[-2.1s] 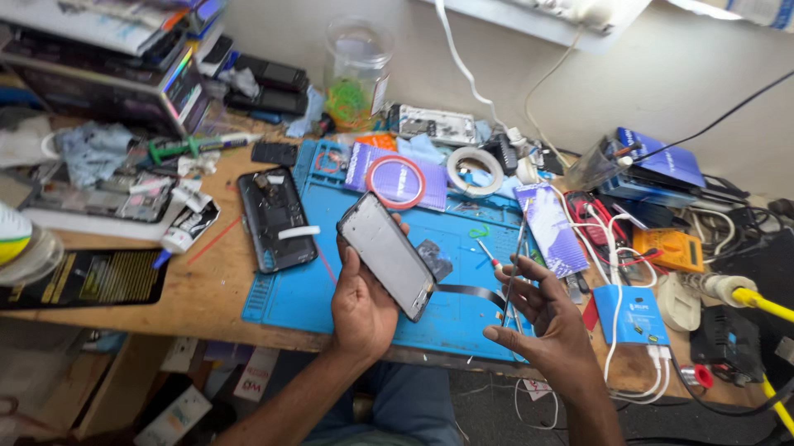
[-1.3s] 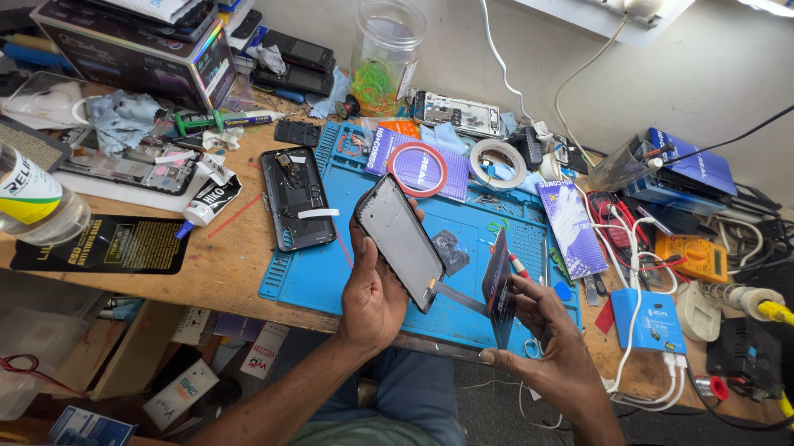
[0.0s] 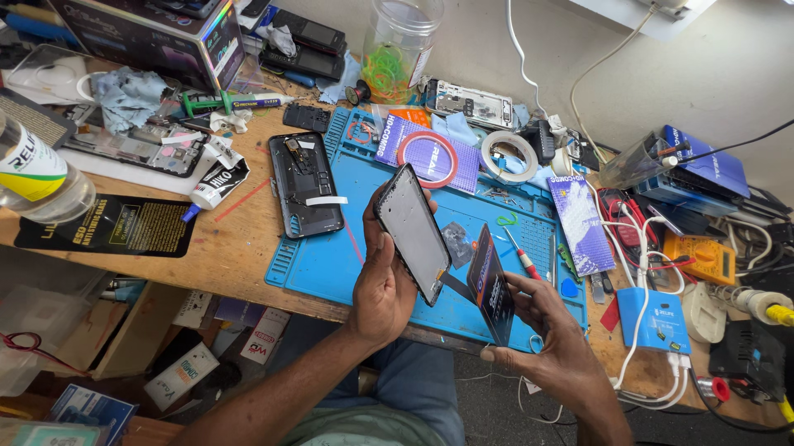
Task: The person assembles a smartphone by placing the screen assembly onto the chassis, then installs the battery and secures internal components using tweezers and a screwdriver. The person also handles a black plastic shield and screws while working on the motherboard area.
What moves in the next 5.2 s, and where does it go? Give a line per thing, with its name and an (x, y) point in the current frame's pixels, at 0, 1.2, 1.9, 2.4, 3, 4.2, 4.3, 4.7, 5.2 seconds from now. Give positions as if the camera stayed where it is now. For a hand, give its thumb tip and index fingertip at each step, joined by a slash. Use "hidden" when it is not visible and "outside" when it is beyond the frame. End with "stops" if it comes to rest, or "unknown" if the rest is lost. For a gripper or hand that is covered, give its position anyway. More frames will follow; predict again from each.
phone chassis with battery: (413, 233) (432, 239) (441, 242) (437, 245) (438, 243) (451, 247) (452, 247) (452, 245) (452, 239)
replacement phone screen: (490, 285) (502, 260) (513, 269) (509, 263) (470, 267) (478, 249) (477, 249) (477, 253) (486, 258)
left hand: (383, 234)/(394, 185) (413, 250)/(421, 198) (427, 266)/(432, 212) (424, 266)/(427, 211) (416, 247)/(424, 196) (437, 252)/(446, 200) (439, 253)/(449, 200) stops
right hand: (482, 359)/(502, 274) (463, 322)/(488, 247) (469, 302)/(505, 243) (461, 323)/(478, 258) (454, 345)/(489, 253) (448, 334)/(467, 254) stops

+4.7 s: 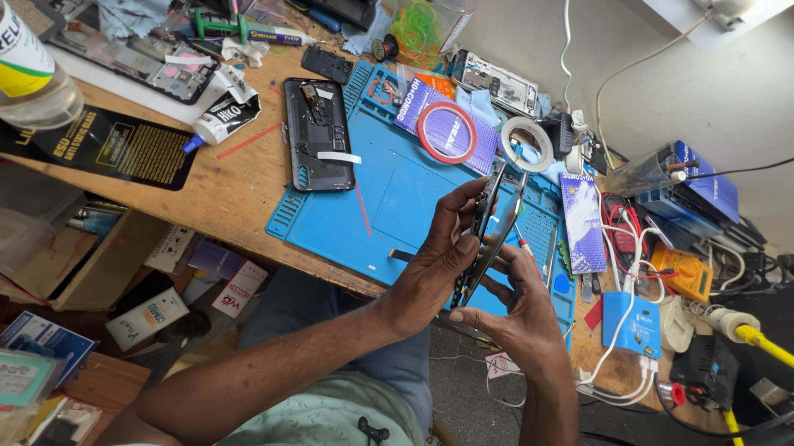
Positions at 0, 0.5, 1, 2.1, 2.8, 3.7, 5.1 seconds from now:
phone chassis with battery: (480, 227) (490, 220) (501, 220) (456, 220) (453, 231) (518, 191) (222, 147)
replacement phone screen: (495, 239) (503, 246) (513, 244) (473, 236) (461, 235) (540, 195) hidden
left hand: (470, 236)/(485, 180) (468, 239)/(489, 182) (475, 242)/(499, 189) (450, 216)/(481, 179) (458, 184)/(485, 172) (496, 239)/(496, 207) (174, 141)/(246, 79)
right hand: (450, 320)/(482, 242) (449, 314)/(482, 245) (450, 312)/(485, 240) (434, 294)/(489, 229) (466, 276)/(475, 253) (522, 248)/(522, 229) (587, 267)/(593, 256)

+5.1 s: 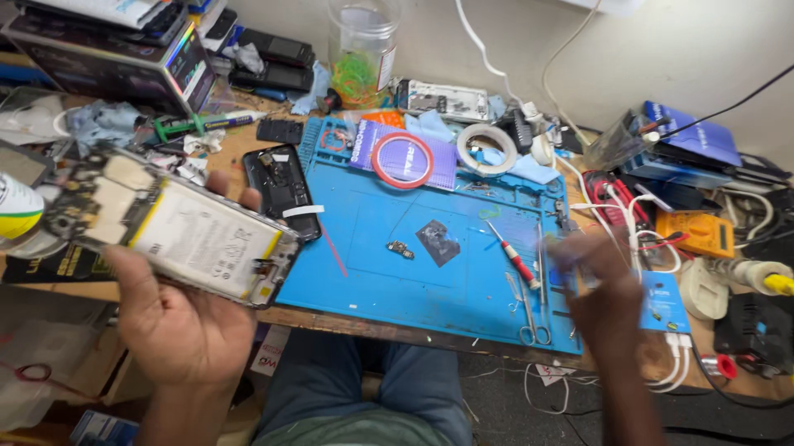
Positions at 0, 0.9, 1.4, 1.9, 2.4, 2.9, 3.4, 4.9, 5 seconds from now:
phone chassis with battery: (184, 230) (267, 269) (367, 264) (407, 284) (410, 280) (395, 278) stops
left hand: (102, 251)/(171, 179) (192, 282)/(249, 234) (308, 275)/(352, 238) (304, 258)/(332, 231) (405, 336)/(408, 275) (350, 304)/(362, 257) (351, 309)/(363, 270) stops
right hand: (553, 260)/(552, 249) (454, 291)/(463, 252) (447, 307)/(456, 254) (441, 333)/(457, 259) (451, 322)/(468, 260) (481, 315)/(480, 286) (415, 295)/(400, 276) (402, 288)/(385, 271) (401, 291)/(384, 273)

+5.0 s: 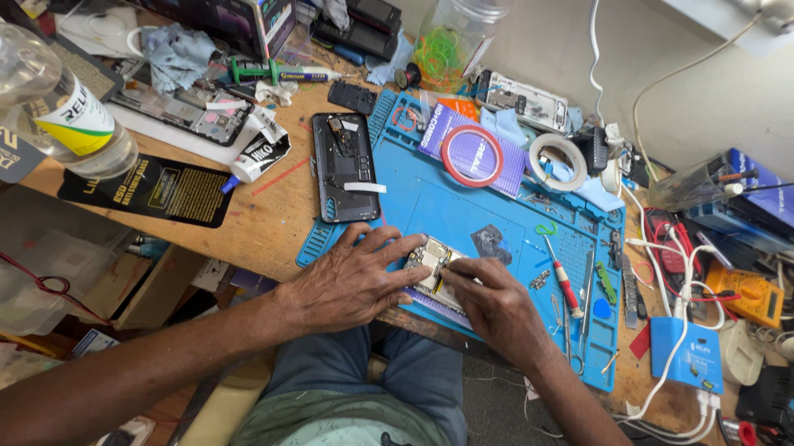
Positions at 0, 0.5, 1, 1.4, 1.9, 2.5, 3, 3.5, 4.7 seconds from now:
right hand: (456, 294)/(442, 273) (452, 296)/(441, 270) (453, 302)/(439, 271) (463, 273)/(444, 255) (456, 275)/(431, 258) (449, 266)/(430, 252) (461, 300)/(443, 272) (461, 301)/(444, 272) (452, 301)/(443, 272)

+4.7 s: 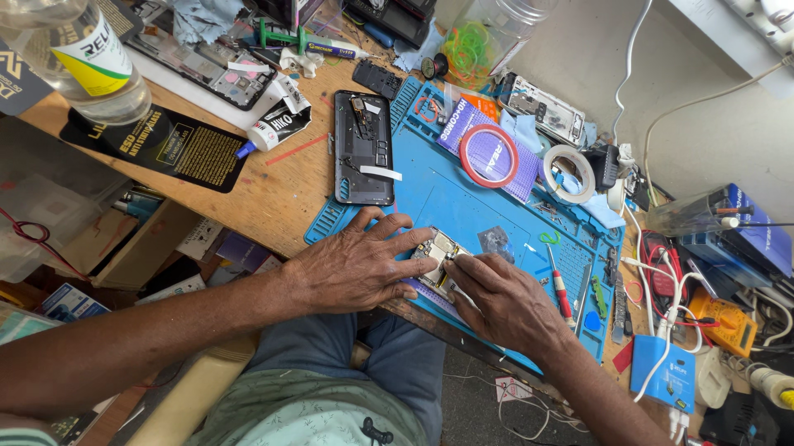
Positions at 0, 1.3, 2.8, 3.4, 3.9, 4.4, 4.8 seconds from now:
left hand: (409, 299)/(432, 263) (408, 296)/(433, 263) (397, 302)/(426, 259) (407, 310)/(431, 266) (457, 311)/(492, 268) (492, 317)/(518, 285) (548, 304)/(580, 303)
right hand: (453, 299)/(447, 269) (458, 289)/(447, 265) (474, 304)/(480, 263) (473, 303)/(466, 273) (571, 357)/(577, 339) (545, 329)/(553, 326) (585, 338)/(584, 328)

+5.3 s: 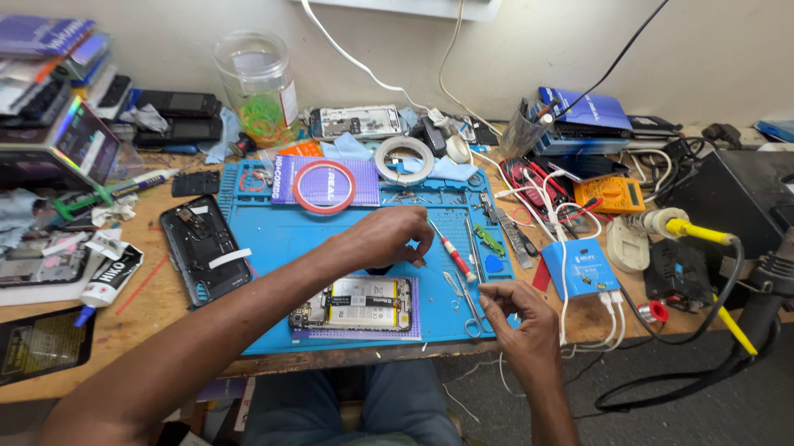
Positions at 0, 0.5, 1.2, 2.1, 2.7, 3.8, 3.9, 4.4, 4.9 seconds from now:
small dark circuit board: (418, 260) (416, 252) (403, 286) (400, 289) stops
left hand: (421, 268)/(417, 254) (411, 257)/(413, 256) (373, 292)/(381, 273) (383, 327)/(395, 302) (378, 331)/(391, 304) (371, 321)/(391, 290) stops
right hand: (483, 302)/(482, 288) (425, 254)/(431, 234) (405, 286)/(402, 275) (403, 286)/(398, 275) (412, 305)/(397, 291) (417, 319)/(402, 295) stops

